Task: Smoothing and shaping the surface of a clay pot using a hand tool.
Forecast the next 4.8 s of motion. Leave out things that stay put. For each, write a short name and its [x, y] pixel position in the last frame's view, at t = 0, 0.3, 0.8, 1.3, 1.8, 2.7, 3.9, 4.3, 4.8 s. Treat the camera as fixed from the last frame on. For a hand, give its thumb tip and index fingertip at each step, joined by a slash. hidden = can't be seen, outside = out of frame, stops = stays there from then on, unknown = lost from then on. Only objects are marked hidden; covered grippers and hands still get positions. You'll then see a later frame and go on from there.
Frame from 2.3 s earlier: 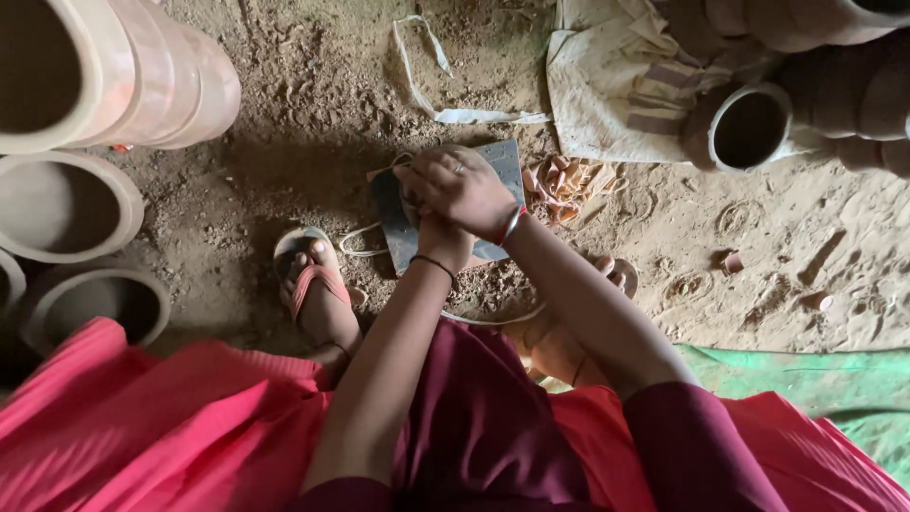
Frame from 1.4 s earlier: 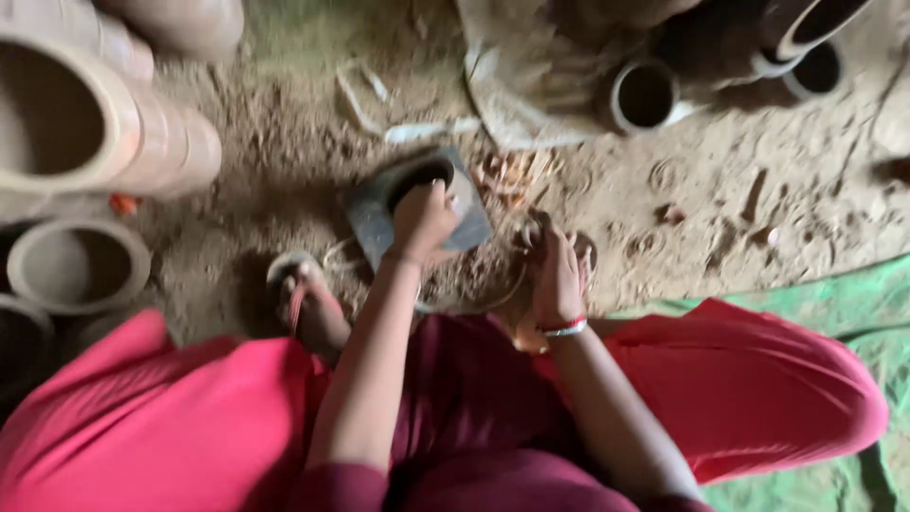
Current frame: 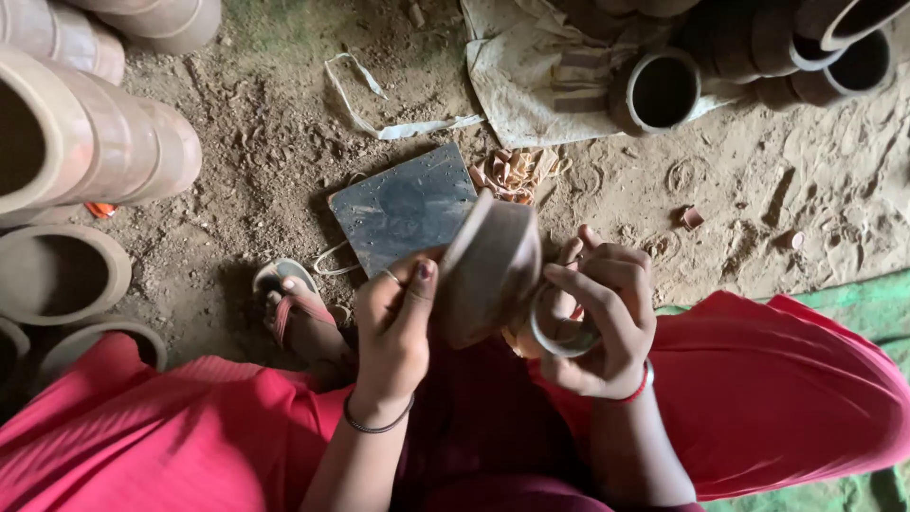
round clay pot: [488, 270] [486, 266] [477, 260] [505, 271] [495, 267] [488, 274] [466, 303] [481, 306] [479, 300]
metal ring scraper: [564, 321] [522, 315] [504, 308] [532, 293] [562, 277] [538, 330] [558, 261] [596, 269] [565, 277]
left hand: [428, 263]/[458, 252] [412, 261]/[450, 254] [402, 262]/[438, 259] [473, 280]/[450, 304] [490, 278]/[455, 310] [421, 276]/[419, 300] [490, 390]/[495, 344] [457, 310]/[507, 313] [539, 380]/[543, 327]
right hand: [528, 343]/[548, 271] [496, 339]/[512, 280] [479, 332]/[497, 274] [576, 220]/[548, 186] [531, 301]/[564, 226] [497, 344]/[541, 273] [573, 296]/[532, 240] [607, 309]/[561, 250] [566, 316]/[536, 253]

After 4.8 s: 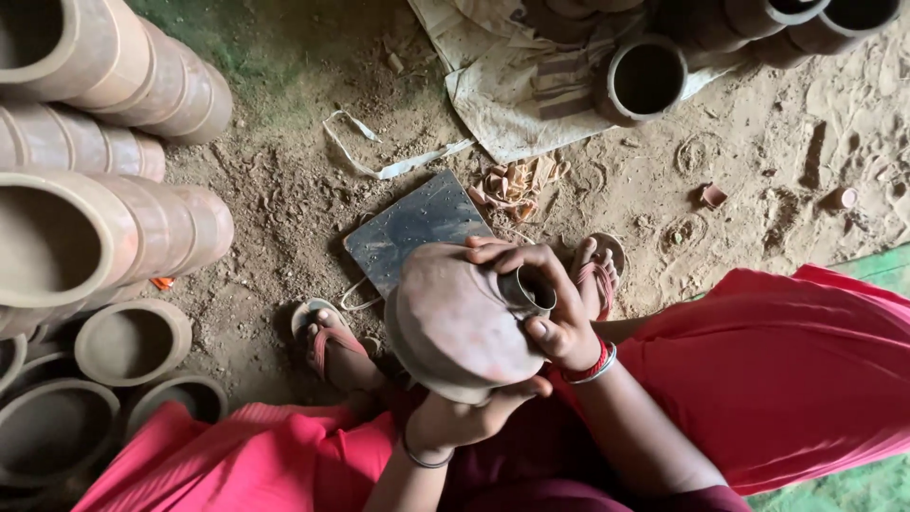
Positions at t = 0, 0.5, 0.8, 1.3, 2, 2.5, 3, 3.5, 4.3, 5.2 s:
round clay pot: [464, 320] [454, 296] [455, 299] [425, 271] [398, 272] [483, 301] [388, 279] [436, 268] [503, 307] [513, 300]
metal ring scraper: [528, 290] [600, 219] [543, 238] [450, 351] [476, 317] [505, 223] [463, 301] [488, 275] [532, 231] [540, 221]
left hand: [533, 391]/[528, 339] [440, 333]/[442, 321] [376, 310]/[404, 287] [372, 291]/[393, 267] [325, 305]/[352, 258] [466, 323]/[468, 303] [375, 295]/[380, 274] [444, 298]/[454, 286] [514, 310]/[502, 347] [535, 322]/[527, 331]
right hand: [529, 328]/[501, 270] [570, 245]/[593, 187] [531, 270]/[559, 189] [429, 373]/[464, 310] [453, 346]/[488, 278] [519, 229]/[491, 204] [475, 308]/[470, 269] [474, 322]/[461, 269] [553, 232]/[517, 202] [554, 232]/[529, 184]

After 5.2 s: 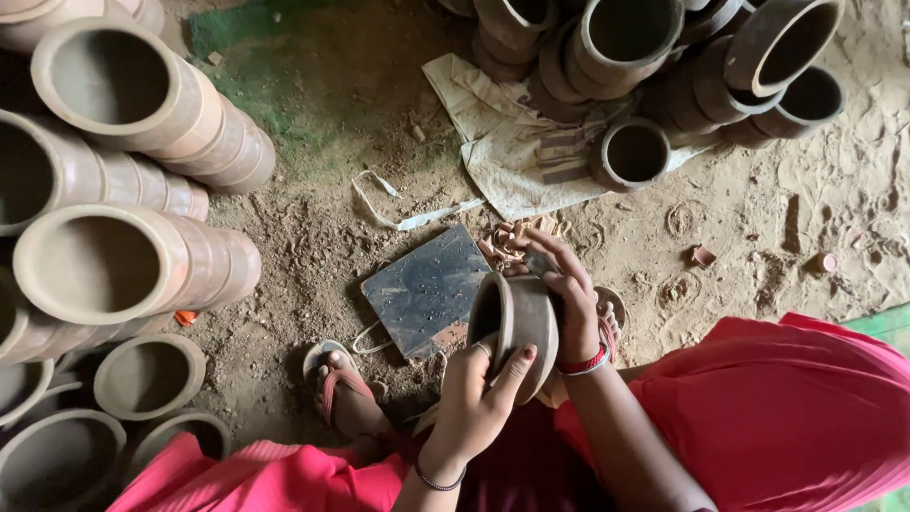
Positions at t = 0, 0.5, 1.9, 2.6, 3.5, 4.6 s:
round clay pot: [513, 334] [464, 312] [491, 349] [417, 325] [497, 332] [479, 319]
metal ring scraper: [537, 265] [512, 316] [529, 267] [467, 371] [523, 261] [532, 286]
left hand: [533, 354]/[526, 364] [493, 363]/[491, 318] [504, 348]/[504, 360] [414, 326]/[412, 315] [508, 350]/[502, 355] [461, 327]/[461, 326]
right hand: [550, 274]/[527, 233] [497, 309]/[496, 259] [535, 286]/[519, 249] [462, 390]/[463, 332] [541, 267]/[522, 232] [537, 297]/[544, 245]

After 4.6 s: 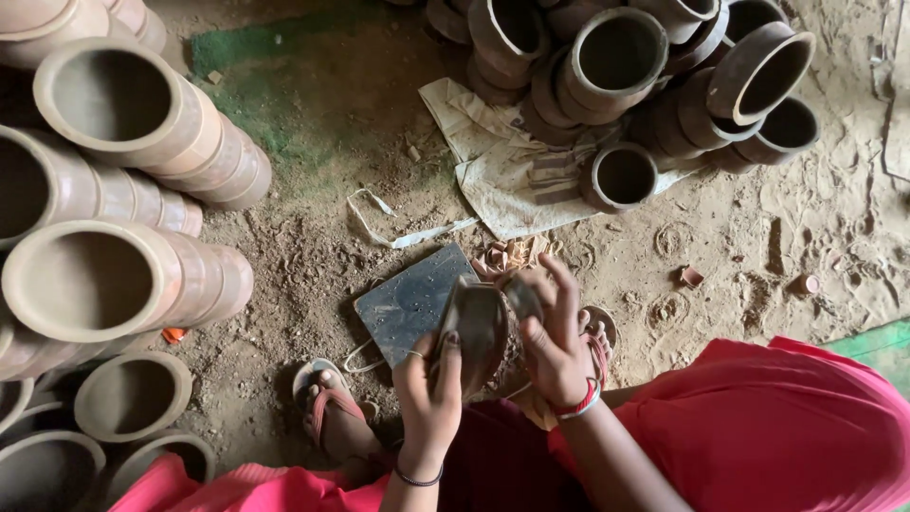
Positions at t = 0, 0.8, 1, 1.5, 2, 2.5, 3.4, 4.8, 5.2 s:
round clay pot: [472, 334] [468, 342] [471, 349] [508, 348] [514, 353] [478, 355] [461, 350] [253, 391] [193, 394]
metal ring scraper: [523, 300] [482, 349] [486, 354] [511, 317] [534, 285] [510, 282] [510, 318] [447, 327] [471, 309]
left hand: [454, 342]/[454, 341] [450, 340]/[459, 324] [453, 343]/[471, 338] [504, 371]/[488, 391] [524, 367]/[516, 380] [502, 360]/[500, 386] [472, 348]/[467, 367] [276, 344]/[263, 343] [208, 371]/[202, 372]
right hand: [527, 312]/[534, 260] [460, 371]/[466, 320] [464, 374]/[471, 324] [536, 293]/[501, 295] [558, 283]/[531, 265] [534, 282]/[509, 272] [514, 331]/[492, 305] [453, 309]/[448, 307] [480, 316]/[470, 284]

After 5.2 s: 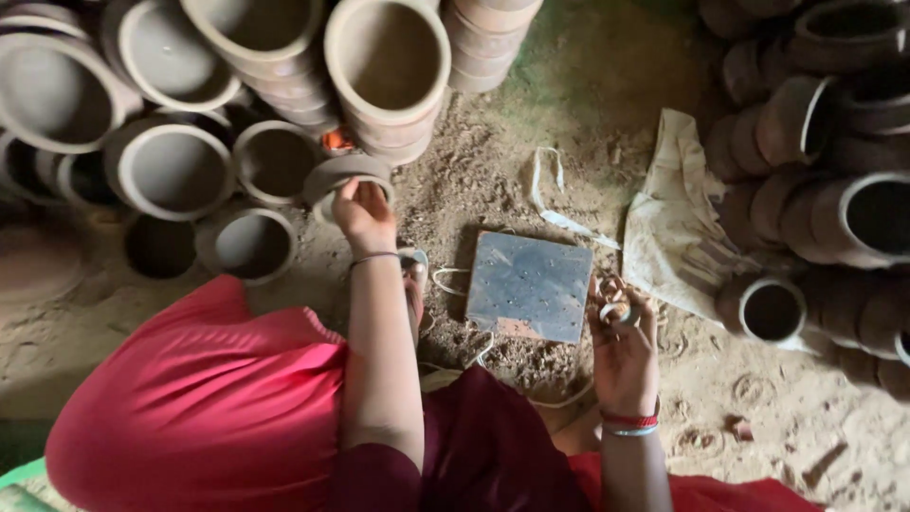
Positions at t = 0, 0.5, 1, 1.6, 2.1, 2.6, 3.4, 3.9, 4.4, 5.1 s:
round clay pot: [348, 188] [397, 188] stops
metal ring scraper: [616, 313] [741, 346] [709, 332] [737, 306] [671, 302] [602, 299] hidden hidden [566, 288] [568, 302]
round dark clay pot: [764, 309] [764, 309] [782, 326] [733, 316] [568, 263] [546, 289] [524, 295] [528, 311] [513, 301] [523, 292]
left hand: [355, 181]/[350, 178] [485, 218]/[450, 187] [552, 348]/[571, 313] [593, 388]/[617, 367] [472, 233]/[449, 218] [532, 273]/[532, 253] [543, 340]/[552, 304] [552, 332]/[551, 312] [538, 321]/[540, 299] [517, 320]/[526, 305]
right hand: [621, 324]/[633, 294] [734, 334]/[759, 340] [689, 329]/[718, 322] [720, 308]/[727, 307] [554, 323]/[563, 288] [588, 312]/[590, 291] [571, 275]/[577, 261] [494, 315]/[489, 307] [563, 294]/[567, 280] [579, 273]/[585, 256]

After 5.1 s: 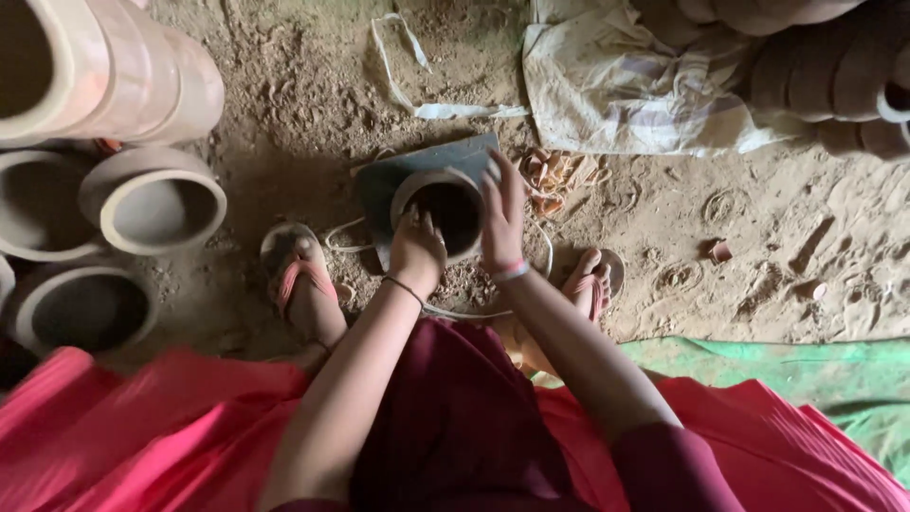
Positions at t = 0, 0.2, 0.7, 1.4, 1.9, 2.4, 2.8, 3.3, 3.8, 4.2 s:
metal ring scraper: [486, 217] [488, 222] hidden hidden hidden hidden hidden [401, 191] [454, 206] [497, 218]
round dark clay pot: [439, 215] [433, 225] [455, 226] [439, 214] [446, 198] [439, 210] [439, 210] [446, 211] [432, 206] [430, 199]
left hand: [446, 249]/[451, 226] [463, 256]/[465, 225] [460, 248]/[454, 228] [471, 252]/[471, 242] [474, 243]/[472, 226] [460, 246]/[467, 219] [457, 247]/[466, 216] [454, 231]/[451, 215] [454, 253]/[460, 233] [470, 224]/[453, 177]
right hand: [480, 184]/[483, 155] [485, 220]/[491, 197] [409, 256]/[405, 242] [443, 186]/[439, 156] [403, 199]/[390, 185] [468, 177]/[451, 161] [492, 188]/[477, 168] [393, 246]/[380, 222] [430, 195]/[415, 154] [489, 239]/[494, 197]

